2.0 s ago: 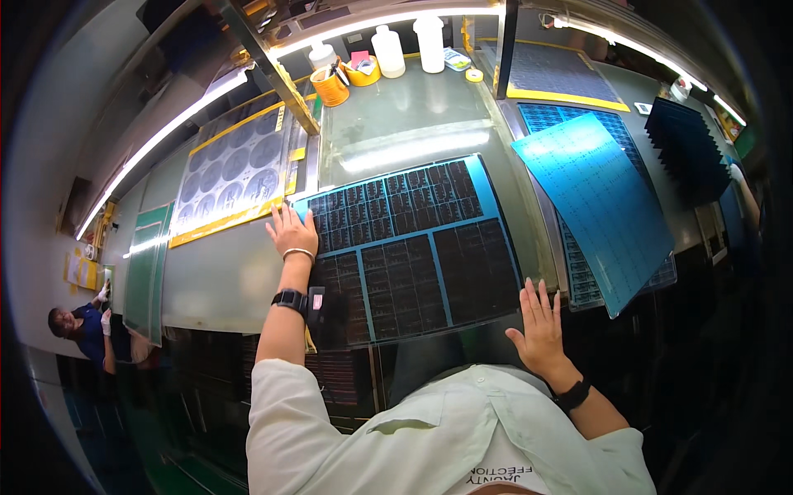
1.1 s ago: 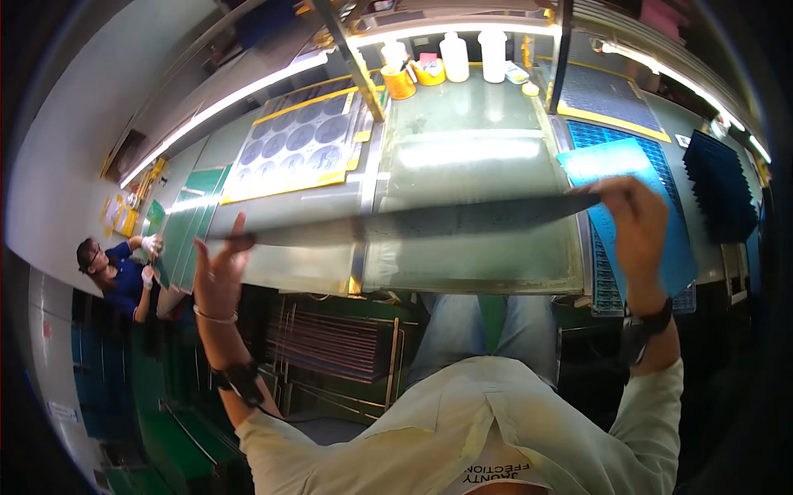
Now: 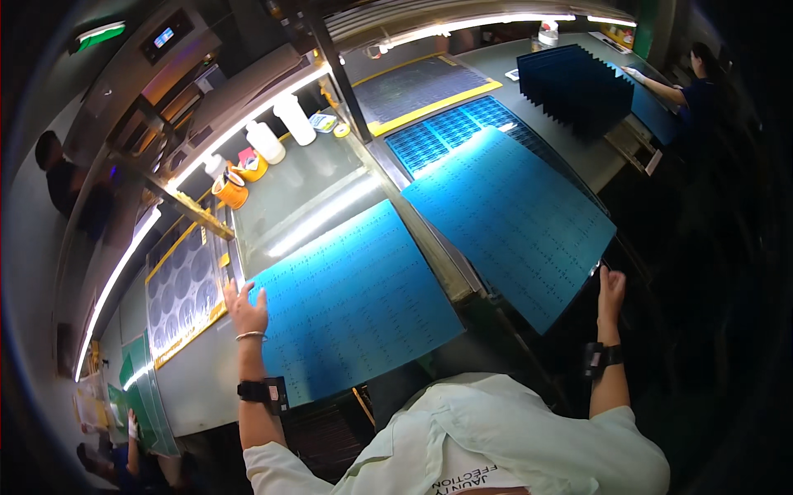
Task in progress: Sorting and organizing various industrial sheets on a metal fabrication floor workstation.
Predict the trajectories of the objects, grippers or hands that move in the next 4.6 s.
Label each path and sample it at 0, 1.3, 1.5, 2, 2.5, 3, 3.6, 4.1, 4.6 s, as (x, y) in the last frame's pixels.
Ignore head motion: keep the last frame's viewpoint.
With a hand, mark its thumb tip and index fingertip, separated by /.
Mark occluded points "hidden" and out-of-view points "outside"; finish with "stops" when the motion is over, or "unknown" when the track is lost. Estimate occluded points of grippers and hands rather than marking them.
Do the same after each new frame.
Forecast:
blue panel with drilled holes: (347, 301) (342, 308) (342, 308) (342, 308) (342, 308) (342, 308) (342, 308) (337, 319) (339, 316)
blue panel with drilled holes: (514, 223) (510, 215) (512, 252) (512, 204) stops
black circuit film sheet: hidden (510, 215) (507, 202) (447, 171) (403, 254) (345, 307) stops
left hand: (258, 293)/(248, 287) (449, 244)/(494, 238) (465, 241)/(497, 246) (471, 253)/(476, 256) (308, 310)/(312, 307) (285, 401)/(284, 399) (277, 404)/(276, 402) (289, 404)/(281, 401) (288, 408)/(283, 407)
right hand: (594, 268)/(593, 273) (512, 321)/(516, 313) (558, 235)/(559, 239) (618, 238)/(614, 232) (510, 297)/(512, 278) (467, 325)/(475, 324) (464, 324)/(473, 324) (471, 319)/(478, 319) (463, 323)/(447, 300)

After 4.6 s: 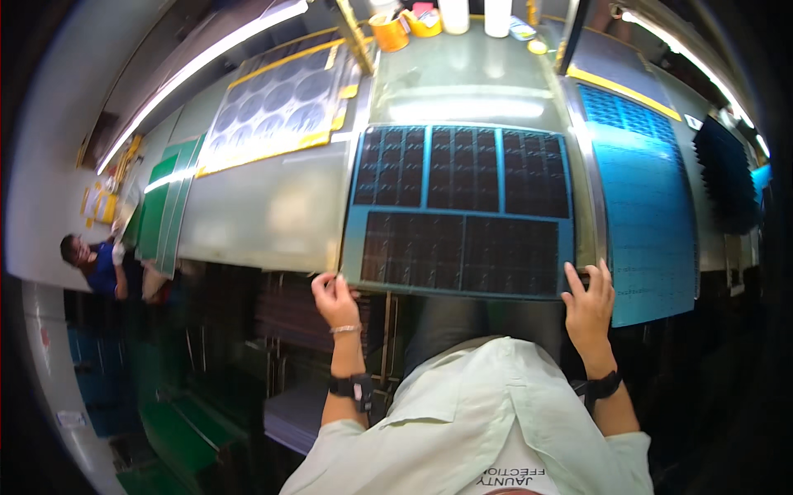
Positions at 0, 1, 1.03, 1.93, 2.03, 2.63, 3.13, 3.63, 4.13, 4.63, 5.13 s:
blue panel with drilled holes: (461, 213) (461, 219) (461, 219) (461, 216) (458, 219) (515, 157) hidden hidden hidden hidden hidden
blue panel with drilled holes: (647, 229) (647, 229) (647, 229) (647, 229) (647, 229) (647, 229) (647, 229) (647, 229) (647, 229) (647, 229) (626, 229)
black circuit film sheet: (461, 210) (460, 215) (460, 215) (461, 214) (459, 216) (516, 154) hidden hidden hidden hidden hidden
left hand: (339, 277)/(332, 273) (384, 155)/(363, 137) (384, 153)/(363, 135) (374, 246)/(346, 213) (367, 293)/(340, 261) (309, 229)/(321, 225) (500, 288)/(507, 283) (496, 288)/(499, 290) (505, 285)/(498, 290) (517, 306)/(514, 307) (523, 304)/(523, 311)
right hand: (569, 295)/(573, 265) (554, 159)/(558, 143) (555, 160)/(558, 143) (587, 299)/(573, 292) (583, 283)/(566, 280) (632, 307)/(629, 271) unknown

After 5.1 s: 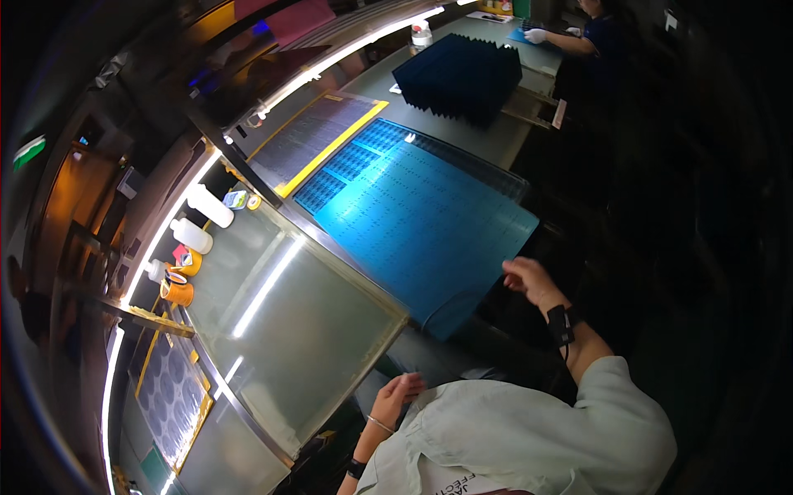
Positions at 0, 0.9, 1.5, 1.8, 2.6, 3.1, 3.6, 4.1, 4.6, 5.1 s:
blue panel with drilled holes: (428, 233) (424, 247) (707, 325) (651, 429) (573, 453) (571, 454) (571, 455) (577, 453) (580, 447) (583, 440)
left hand: (407, 377)/(419, 375) (380, 404)/(376, 399) (378, 379)/(377, 377) (380, 383)/(375, 381) (371, 387)/(367, 384) (373, 387)/(370, 384) (376, 387)/(370, 384) (367, 382)/(362, 377) (370, 373)/(365, 368) (377, 364)/(371, 359)
right hand: (507, 262)/(506, 272) (506, 279)/(500, 282) (704, 370)/(705, 366) (646, 444)/(635, 453) (562, 454)/(555, 459) (563, 455)/(555, 460) (558, 451)/(549, 458) (561, 448)/(555, 454) (566, 445)/(559, 448) (564, 436)/(558, 439)

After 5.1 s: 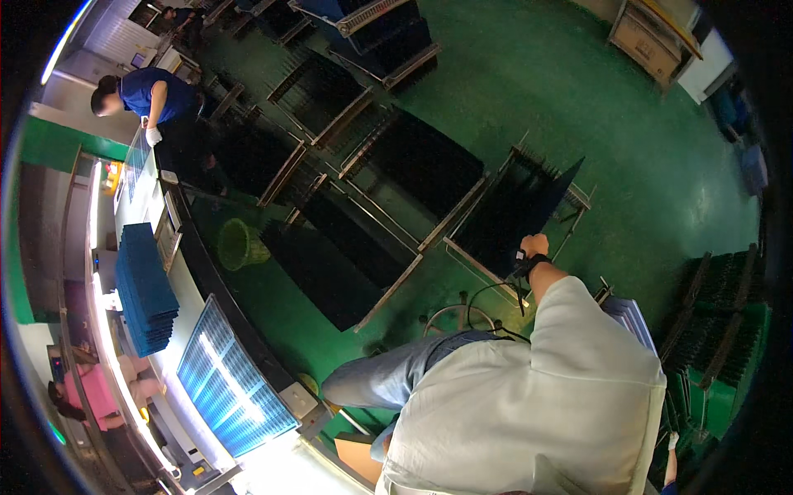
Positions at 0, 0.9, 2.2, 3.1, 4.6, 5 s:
blue panel with drilled holes: (543, 210) (546, 215) (537, 211) (503, 205) hidden hidden
plain blue panel: hidden hidden hidden hidden (333, 197) (245, 190)
left hand: (388, 421)/(384, 422) (385, 415)/(381, 416) (389, 422)/(385, 422) outside/(400, 490) outside (391, 474)/(395, 461)
right hand: (528, 235)/(530, 242) (523, 247)/(526, 256) (529, 236)/(532, 241) (432, 252)/(435, 257) (320, 178)/(334, 179) (316, 154)/(311, 141)

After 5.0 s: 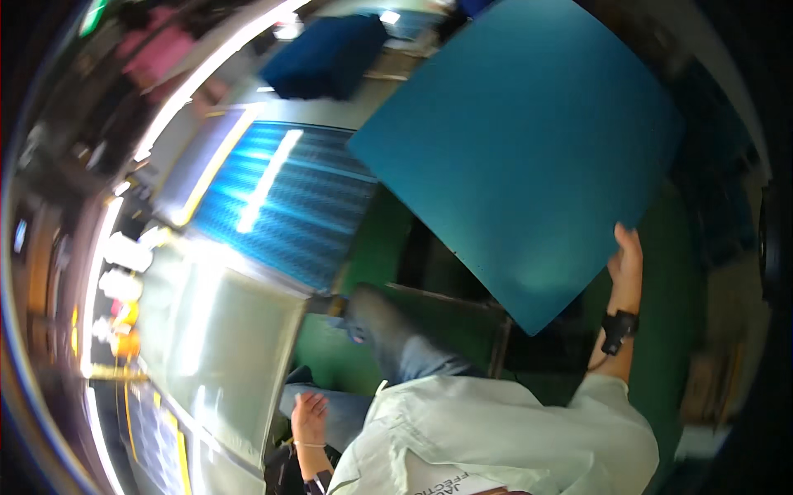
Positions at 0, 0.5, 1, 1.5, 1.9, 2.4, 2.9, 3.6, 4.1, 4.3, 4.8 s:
transparent film with dense circuit pattern: (285, 198) (285, 198) (285, 198) (285, 198) (285, 198) (293, 195) (286, 176) (281, 251) (241, 349) (238, 365) (242, 364)
plain blue panel: (527, 148) (285, 219) (254, 353) (251, 356) (254, 355) (240, 368) stops
left hand: (294, 400)/(308, 395) (266, 407)/(273, 387) (234, 457)/(240, 455) (227, 455)/(234, 455) (232, 457)/(241, 460) (203, 371)/(196, 373) (321, 250)/(288, 225) (185, 330)/(211, 302) (218, 437)/(218, 432) (226, 456)/(224, 452) (231, 457)/(229, 453)
right hand: (617, 221)/(610, 207) (378, 270)/(371, 247) (332, 395)/(335, 400) (355, 294)/(341, 269) (355, 297)/(345, 274) (349, 284)/(349, 279) (298, 118)/(302, 124) (428, 168)/(422, 154) (321, 272)/(318, 268) (320, 286)/(325, 283) (329, 290)/(335, 284)

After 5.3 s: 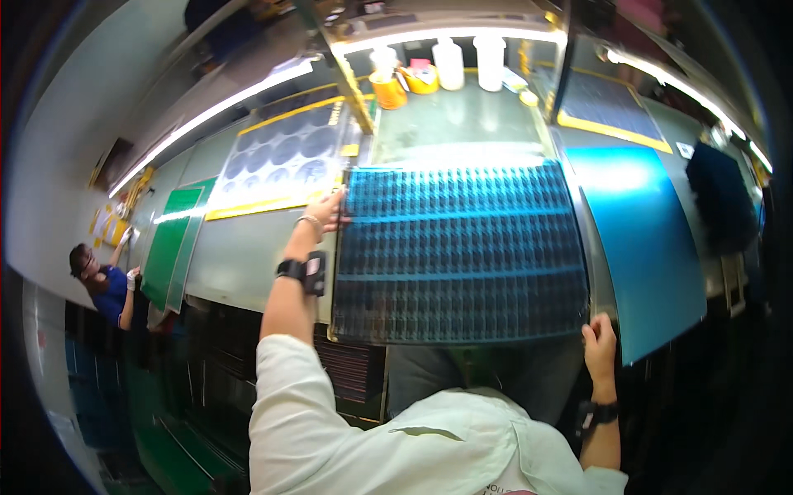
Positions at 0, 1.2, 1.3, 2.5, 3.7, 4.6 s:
plain blue panel: (458, 250) (458, 250) (458, 250) (458, 250) (452, 257) (448, 216)
left hand: (340, 190)/(341, 199) (364, 182)/(366, 170) (364, 184)/(365, 171) (380, 186)/(356, 170) (333, 327)/(339, 339) (310, 122)/(305, 121)
right hand: (585, 327)/(591, 329) (587, 338)/(594, 333) (585, 340)/(592, 332) (566, 215)/(573, 191) (587, 330)/(584, 297) (555, 149)/(560, 159)

